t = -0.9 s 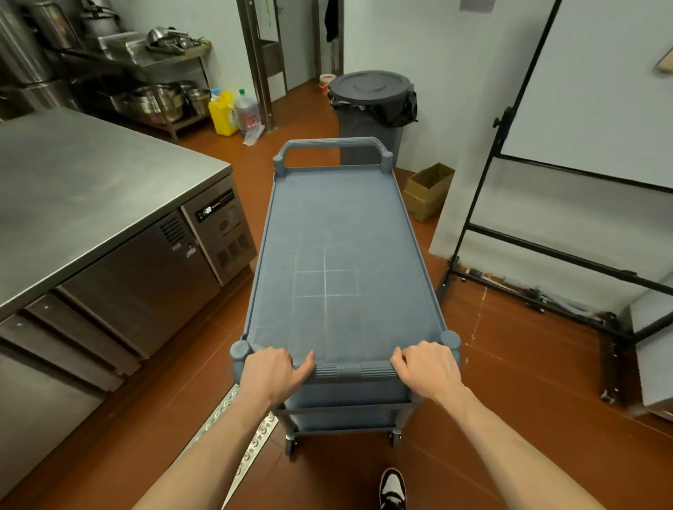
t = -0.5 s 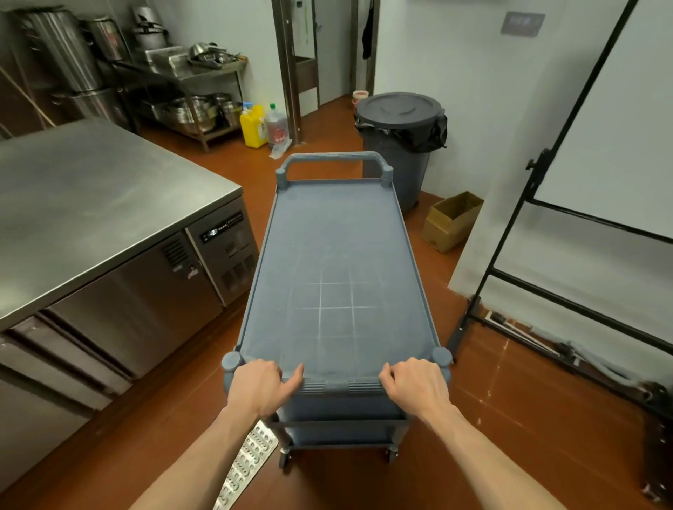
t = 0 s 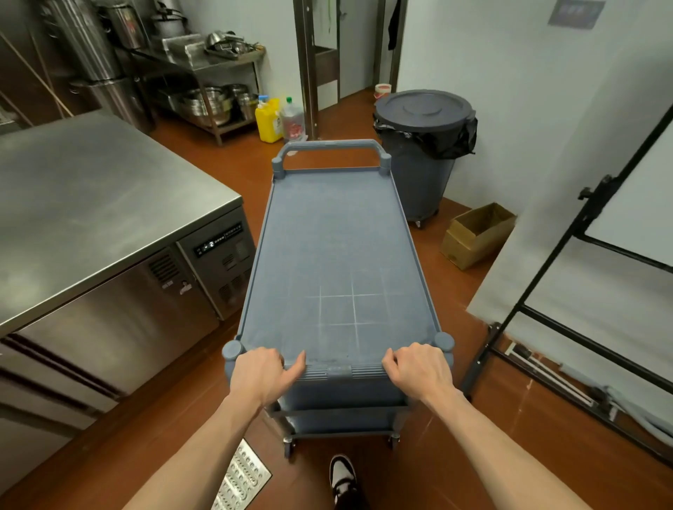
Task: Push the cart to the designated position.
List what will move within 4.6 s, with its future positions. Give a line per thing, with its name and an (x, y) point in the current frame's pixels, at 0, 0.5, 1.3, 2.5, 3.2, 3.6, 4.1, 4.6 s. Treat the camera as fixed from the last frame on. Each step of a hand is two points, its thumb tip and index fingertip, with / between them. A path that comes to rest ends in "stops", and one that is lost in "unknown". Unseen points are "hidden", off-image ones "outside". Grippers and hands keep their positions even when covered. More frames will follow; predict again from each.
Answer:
gray plastic utility cart: (335, 270) (328, 203) (315, 147) (267, 106) (235, 95) (225, 92) (222, 93) (218, 96)
left hand: (305, 353)/(276, 382) (309, 268)/(286, 290) (308, 193)/(290, 208) (274, 138)/(268, 149) (247, 122)/(241, 137) (237, 117)/(230, 131) (231, 122)/(224, 133) (224, 126)/(224, 134)
right hand: (388, 349)/(406, 374) (376, 261)/(391, 278) (356, 185)/(368, 197) (307, 129)/(318, 133) (275, 117)/(286, 118) (263, 113)/(274, 116) (260, 115)/(270, 118) (254, 113)/(262, 120)

